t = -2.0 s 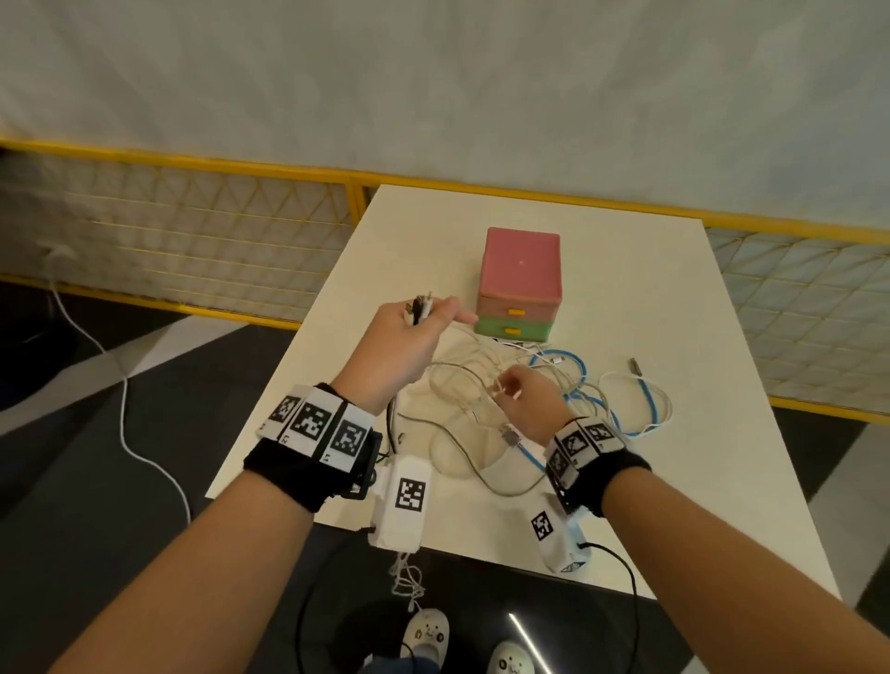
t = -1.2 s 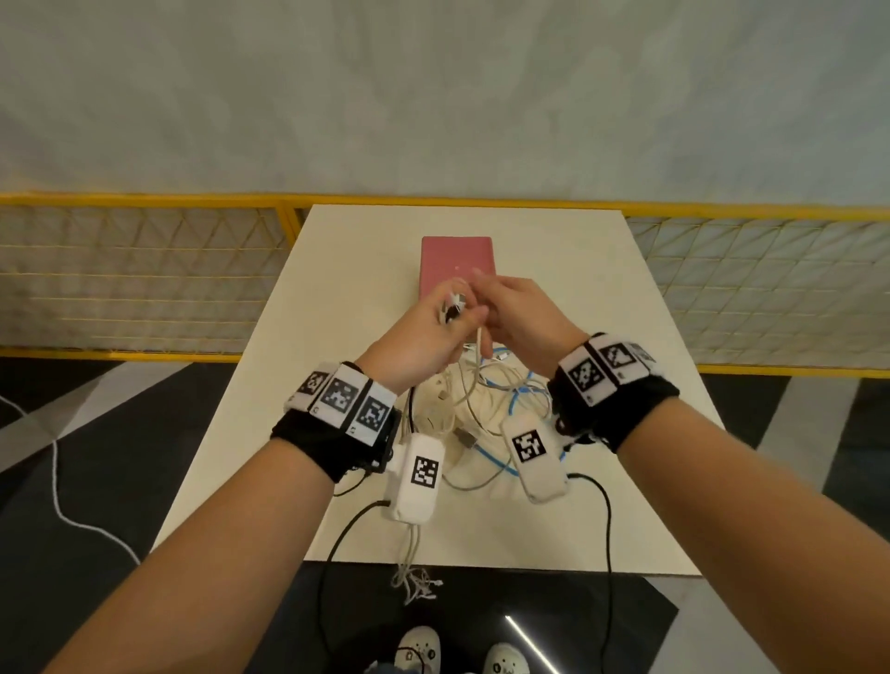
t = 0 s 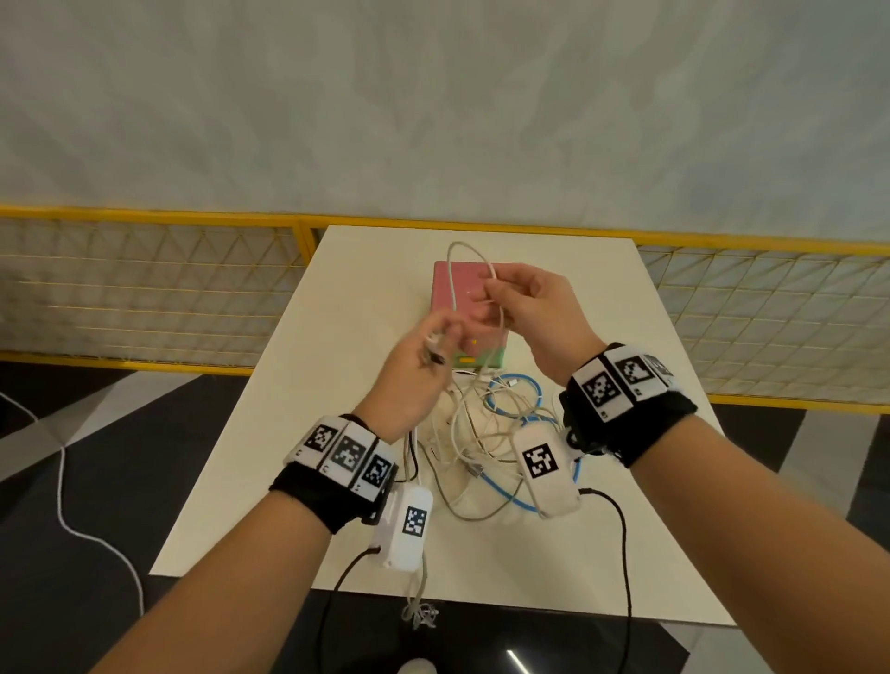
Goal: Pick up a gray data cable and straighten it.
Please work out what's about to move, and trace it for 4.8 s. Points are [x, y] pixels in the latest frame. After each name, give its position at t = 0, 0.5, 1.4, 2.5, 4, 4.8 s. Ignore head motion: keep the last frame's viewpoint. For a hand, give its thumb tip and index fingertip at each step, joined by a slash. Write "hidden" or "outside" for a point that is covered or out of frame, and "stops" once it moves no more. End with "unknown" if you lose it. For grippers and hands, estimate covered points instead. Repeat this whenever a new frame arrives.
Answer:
bundle of data cables: [413, 452] [413, 367] [423, 377] [392, 375] [389, 384] [462, 441]
light gray data cable: [498, 313] [463, 373] [452, 340] [534, 288] [523, 262] [497, 515]
left hand: [457, 326]/[471, 338] [406, 252]/[434, 255] [426, 239]/[456, 273] [420, 211]/[431, 246] [447, 232]/[467, 212] [557, 275]/[589, 307]
right hand: [489, 287]/[478, 276] [471, 396]/[468, 394] [448, 343]/[452, 358] [564, 309]/[577, 342] [549, 273]/[553, 309] [516, 379]/[514, 388]

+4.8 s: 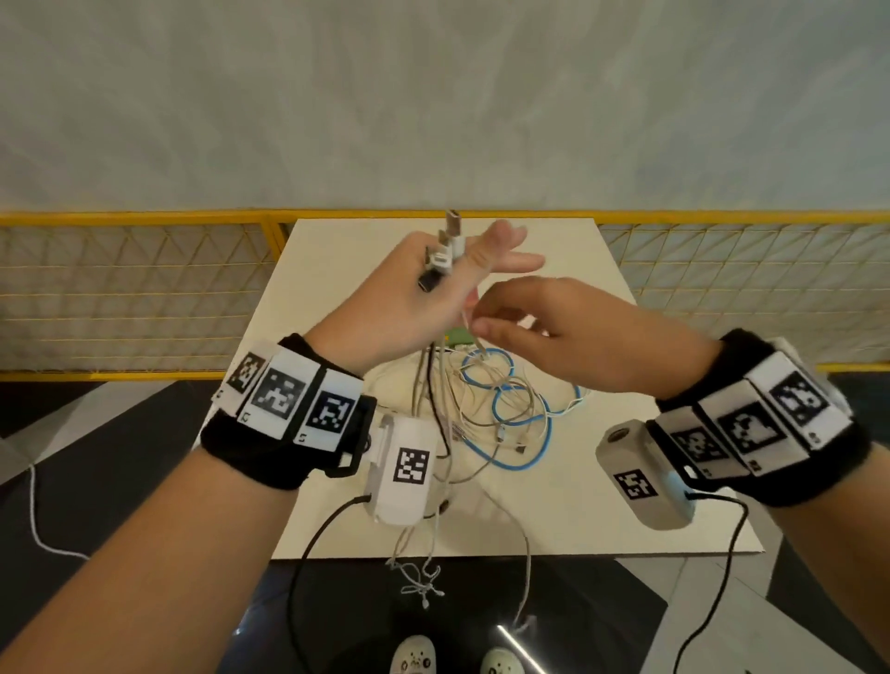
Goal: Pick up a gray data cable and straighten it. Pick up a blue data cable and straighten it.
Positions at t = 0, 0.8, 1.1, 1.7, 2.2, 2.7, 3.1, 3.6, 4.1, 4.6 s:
bundle of data cables: [431, 382] [458, 402] [501, 451] [488, 419] [421, 366] [374, 388] [379, 407] [377, 426] [423, 409] [391, 321]
light gray data cable: [466, 445] [471, 490] hidden hidden hidden hidden hidden hidden hidden hidden
blue data cable: [509, 396] [509, 396] [509, 396] [509, 396] [509, 396] [509, 396] [497, 386] [493, 362] [473, 356] [470, 331]
left hand: [503, 224]/[536, 256] [508, 257]/[539, 290] [507, 284]/[512, 272] [528, 275]/[534, 301] [393, 165]/[383, 239] [404, 238]/[380, 292] [395, 283]/[389, 336] [392, 309]/[418, 319] [452, 272]/[470, 310] [358, 158]/[388, 194]
right hand: [476, 323]/[477, 337] [455, 336]/[439, 344] [464, 340]/[453, 366] [470, 322]/[467, 345] [430, 408]/[438, 426] [468, 485]/[426, 433] [463, 448]/[466, 433] [453, 383]/[451, 392] [466, 353]/[464, 374] [484, 342]/[493, 369]

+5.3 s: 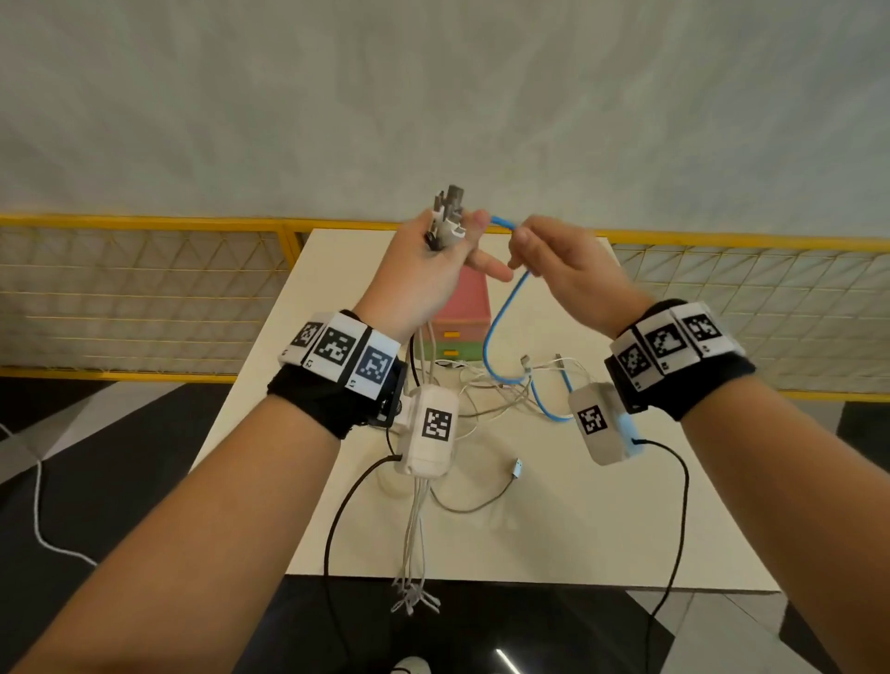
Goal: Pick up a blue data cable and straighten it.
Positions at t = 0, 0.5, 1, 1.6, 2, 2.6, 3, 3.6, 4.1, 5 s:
bundle of data cables: [420, 359] [419, 375] [389, 480] [398, 349] [381, 344] [435, 380] [474, 440] [455, 394] [459, 458] [496, 467]
blue data cable: [498, 317] [502, 337] [480, 238] [494, 225] [480, 195] [472, 454] [496, 492] [488, 514] [479, 512] [499, 493]
left hand: [482, 203]/[481, 227] [503, 251]/[501, 265] [402, 199]/[412, 178] [432, 163]/[433, 189] [387, 167]/[398, 183] [497, 196]/[527, 285] [550, 248]/[578, 335] [422, 186]/[431, 276] [518, 317]/[553, 355] [516, 295]/[498, 330]
right hand: [515, 230]/[514, 264] [497, 275]/[498, 301] [525, 282]/[526, 311] [532, 261]/[530, 286] [560, 228]/[542, 242] [494, 344]/[493, 354] [469, 367]/[453, 385] [467, 438]/[465, 459] [464, 404]/[452, 372] [467, 361]/[464, 384]

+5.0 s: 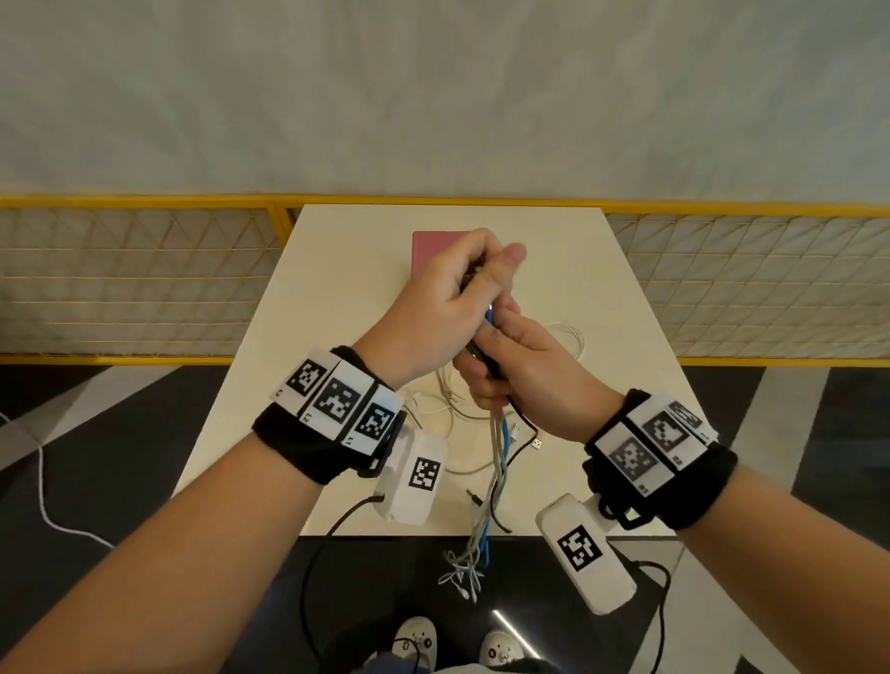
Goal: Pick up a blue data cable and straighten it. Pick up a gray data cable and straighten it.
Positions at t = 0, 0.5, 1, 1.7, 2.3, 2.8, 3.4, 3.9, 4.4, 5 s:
bundle of data cables: [498, 417] [501, 385] [467, 344] [413, 378] [410, 415] [437, 379] [382, 342] [408, 372] [388, 342] [368, 346]
blue data cable: [502, 438] [506, 402] [480, 396] [434, 408] [419, 428] [447, 388] [411, 375] [412, 382] [394, 355] [377, 354]
gray braided data cable: [459, 410] [459, 410] [459, 410] [469, 412] [459, 396] [473, 325] [476, 329] [500, 305] [480, 243] [473, 233]
left hand: [515, 250]/[498, 286] [548, 261]/[513, 246] [449, 169]/[441, 226] [446, 255]/[436, 300] [455, 289]/[468, 328] [472, 251]/[471, 293] [405, 167]/[450, 215] [483, 266]/[482, 299] [408, 191]/[422, 157] [399, 205]/[419, 189]
right hand: [468, 318]/[466, 340] [473, 270]/[486, 311] [461, 359]/[462, 381] [496, 445]/[502, 448] [480, 345]/[476, 346] [474, 333]/[468, 355] [501, 339]/[506, 368] [508, 261]/[511, 291] [507, 268]/[511, 303] [516, 256]/[517, 285]

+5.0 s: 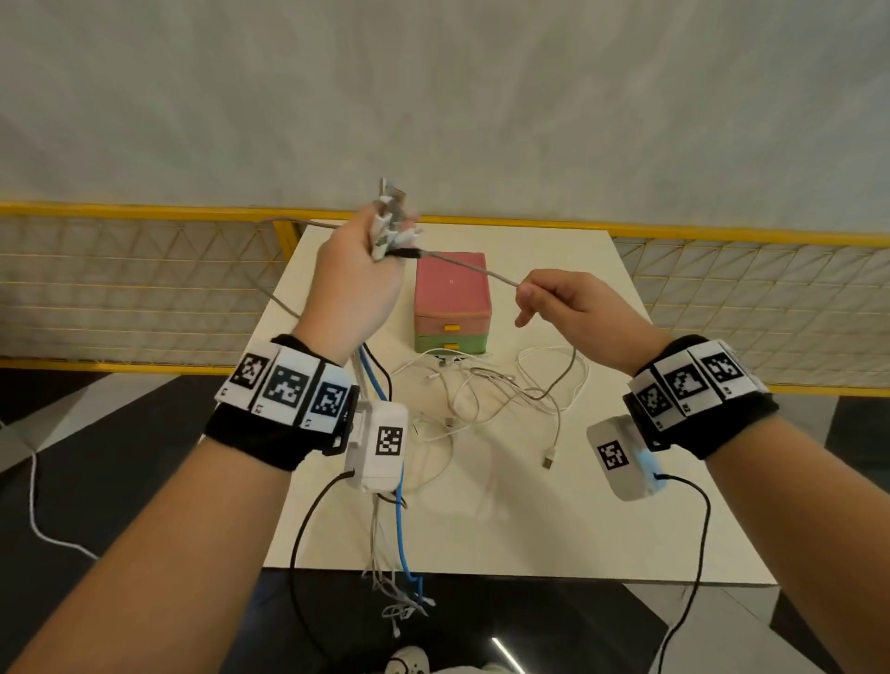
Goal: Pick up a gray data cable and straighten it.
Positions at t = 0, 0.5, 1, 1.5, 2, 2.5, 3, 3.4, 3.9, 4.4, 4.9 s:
bundle of data cables: [367, 378] [355, 359] [374, 356] [363, 358] [387, 377] [412, 408] [481, 452] [525, 500] [524, 496] [498, 451] [464, 409]
blue data cable: [375, 386] [365, 370] [385, 369] [375, 372] [398, 389] [424, 436] [488, 475] [517, 561] [531, 518] [506, 474] [477, 439]
gray braided data cable: [480, 270] [471, 242] [472, 215] [466, 216] [540, 286] [479, 474] [494, 468] hidden hidden hidden hidden
left hand: [404, 233]/[425, 218] [376, 202]/[392, 186] [393, 181]/[407, 168] [370, 196]/[383, 195] [447, 244]/[465, 236] [472, 261]/[520, 289] [535, 319]/[585, 342] [569, 368]/[567, 321] [548, 307]/[562, 318] [536, 318]/[541, 370] [474, 222]/[450, 282]
right hand: [524, 288]/[524, 318] [537, 282]/[537, 310] [535, 274]/[534, 297] [546, 265]/[527, 257] [516, 269]/[509, 267] [485, 365]/[491, 382] [486, 383]/[469, 395] [483, 389]/[491, 428] [499, 378]/[508, 421] [493, 367]/[472, 372] [470, 461]/[474, 460]

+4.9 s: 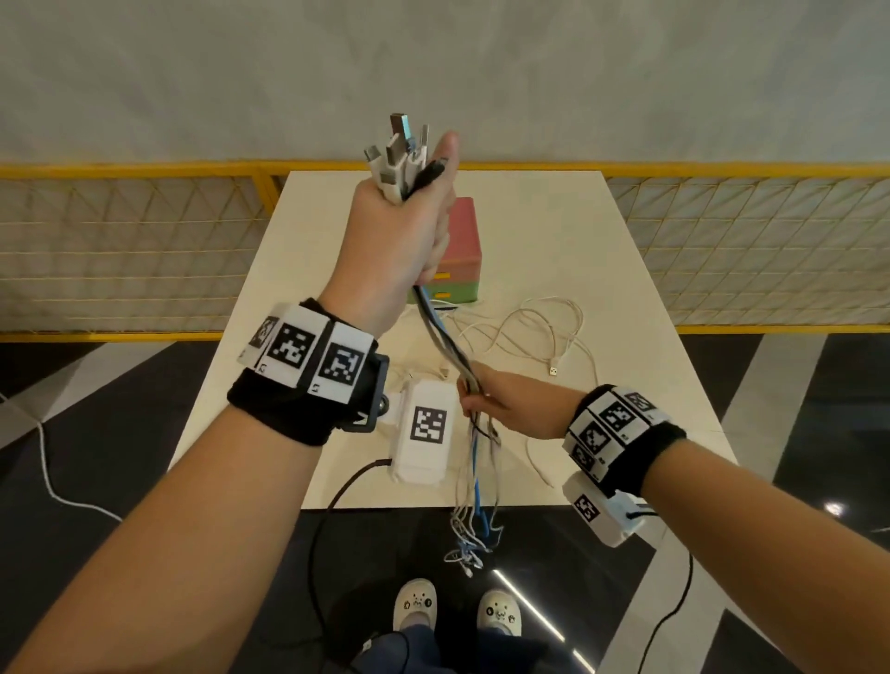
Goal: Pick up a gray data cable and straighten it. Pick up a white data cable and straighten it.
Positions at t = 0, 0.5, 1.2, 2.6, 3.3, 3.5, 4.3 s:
bundle of data cables: [452, 347] [427, 365] [418, 384] [377, 280] [384, 325] [358, 314] [373, 319]
blue data cable: [466, 375] [439, 385] [426, 394] [389, 300] [388, 335] [361, 325] [372, 326]
white data cable: [549, 320] [550, 318] [541, 315] [475, 309] [493, 206] [484, 207] [502, 205]
left hand: [452, 146]/[429, 211] [466, 231]/[441, 273] [449, 254]/[455, 297] [320, 79]/[362, 147] [416, 197]/[446, 198] [371, 159]/[396, 171] [405, 185]/[412, 125]
right hand: [462, 401]/[466, 401] [543, 442]/[518, 435] [521, 351]/[517, 361] [500, 348]/[518, 384] [514, 223]/[516, 251] [521, 232]/[527, 263] [495, 188]/[506, 215]

